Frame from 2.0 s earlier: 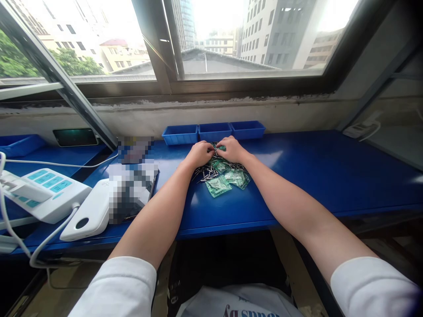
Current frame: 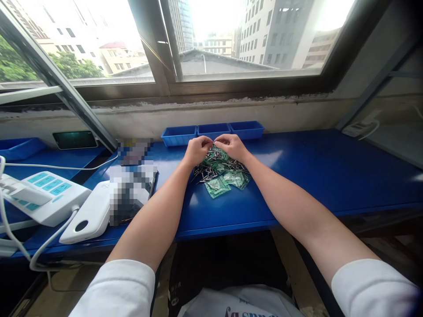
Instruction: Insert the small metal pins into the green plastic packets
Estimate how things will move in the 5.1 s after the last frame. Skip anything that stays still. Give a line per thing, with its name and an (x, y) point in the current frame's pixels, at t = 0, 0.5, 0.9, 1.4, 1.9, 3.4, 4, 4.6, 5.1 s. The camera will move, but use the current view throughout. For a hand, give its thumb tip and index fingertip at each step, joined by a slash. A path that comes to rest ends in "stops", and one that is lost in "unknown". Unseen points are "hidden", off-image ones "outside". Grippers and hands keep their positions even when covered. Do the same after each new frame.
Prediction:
small metal pin: (213, 143) (234, 130) hidden hidden hidden hidden hidden hidden hidden
left hand: (211, 145)/(214, 144) (209, 146)/(211, 144) (210, 150)/(214, 150) (213, 153)/(215, 153) (213, 149)/(214, 149) (214, 145)/(211, 146) (215, 155)/(214, 154) (215, 156)/(215, 156) (215, 156)/(213, 159)
right hand: (215, 143)/(214, 144) (234, 137)/(234, 129) (234, 140)/(239, 127) (223, 145)/(223, 134) (217, 150)/(215, 145) (228, 136)/(233, 129) (225, 138)/(230, 129) (215, 150)/(214, 150) (219, 151)/(213, 150)

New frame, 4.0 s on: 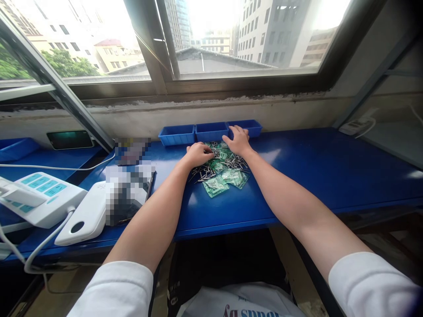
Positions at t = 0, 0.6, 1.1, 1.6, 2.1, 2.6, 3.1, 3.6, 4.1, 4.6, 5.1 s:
small metal pin: hidden hidden hidden (215, 144) (215, 141) (226, 129) hidden hidden hidden hidden hidden
left hand: (214, 154)/(213, 154) (213, 155)/(213, 155) (213, 155)/(212, 159) (214, 150)/(215, 149) (211, 143)/(213, 143) (211, 144)/(210, 140) (213, 151)/(213, 151) (214, 154)/(214, 155) (215, 157)/(215, 157) (212, 152)/(212, 152) (212, 140)/(212, 139)
right hand: (223, 137)/(228, 128) (213, 149)/(212, 149) (217, 150)/(211, 149) (217, 143)/(215, 145) (217, 140)/(217, 141) (229, 135)/(226, 130) (233, 142)/(235, 128) (221, 146)/(217, 136) (216, 151)/(213, 150) (215, 151)/(212, 149) (211, 144)/(214, 151)

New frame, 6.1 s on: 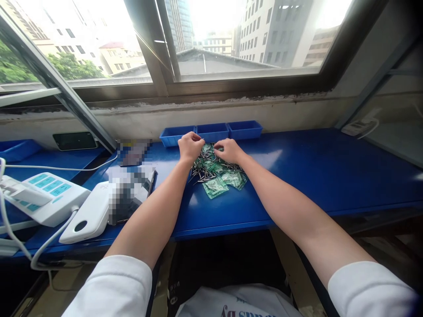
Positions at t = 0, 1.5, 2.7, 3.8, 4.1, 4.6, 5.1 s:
pile of metal pins and green packets: (219, 170) (220, 172) (216, 162) stops
left hand: (202, 140)/(201, 141) (214, 154)/(206, 146) (217, 184)/(203, 151) (211, 140)/(212, 138) (207, 134)/(205, 140) (209, 149)/(203, 147) (203, 144)/(199, 141)
right hand: (216, 151)/(212, 149) (214, 153)/(212, 151) (224, 180)/(230, 144) (226, 174)/(221, 139) (222, 145)/(223, 142) (214, 149)/(217, 145) (214, 140)/(218, 143)

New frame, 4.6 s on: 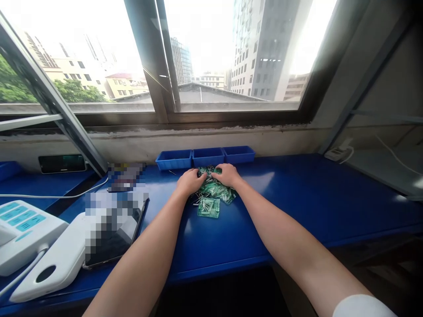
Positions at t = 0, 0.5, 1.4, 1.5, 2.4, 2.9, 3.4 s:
green plastic packet: hidden hidden (212, 169) (211, 170) (207, 164) (171, 148) (170, 150)
left hand: (207, 174)/(200, 171) (201, 168)/(196, 165) (208, 166)/(208, 162) (208, 166)/(208, 162) (202, 163)/(204, 162) (180, 157)/(172, 149) (184, 156)/(176, 158)
right hand: (211, 173)/(214, 169) (212, 165)/(215, 168) (215, 163)/(216, 164) (214, 164)/(215, 163) (213, 166)/(217, 160) (215, 169)/(215, 166) (215, 170)/(214, 167)

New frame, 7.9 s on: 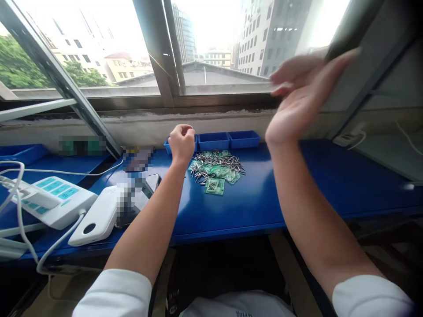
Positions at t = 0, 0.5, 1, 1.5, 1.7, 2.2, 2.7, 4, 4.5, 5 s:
left hand: (192, 132)/(194, 130) (210, 154)/(206, 151) (213, 158)/(211, 156) (212, 155)/(216, 151) (213, 153)/(216, 152) (211, 150)/(212, 151) (200, 153)/(201, 152) (213, 157)/(209, 158) (213, 160)/(217, 159) (212, 159)/(216, 161)

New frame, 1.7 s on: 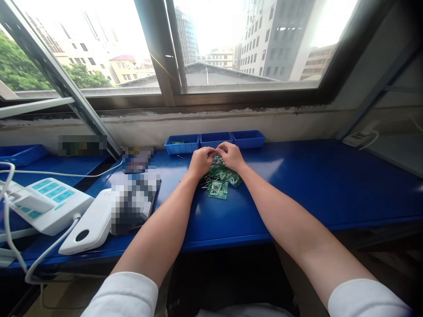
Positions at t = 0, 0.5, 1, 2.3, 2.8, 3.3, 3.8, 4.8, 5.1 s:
small metal pin: hidden hidden hidden hidden hidden (216, 158) (214, 152) (232, 139) hidden
left hand: (215, 153)/(218, 152) (213, 150)/(214, 151) (202, 153)/(202, 152) (215, 158)/(210, 158) (215, 160)/(219, 160) (214, 160)/(218, 161) (212, 153)/(215, 153) (206, 156)/(206, 153) (210, 152)/(209, 145)
right hand: (217, 149)/(216, 152) (217, 145)/(219, 151) (233, 146)/(238, 135) (217, 159)/(218, 161) (219, 160)/(218, 162) (217, 159)/(217, 162) (216, 153)/(214, 153) (234, 146)/(233, 138) (226, 148)/(223, 143)

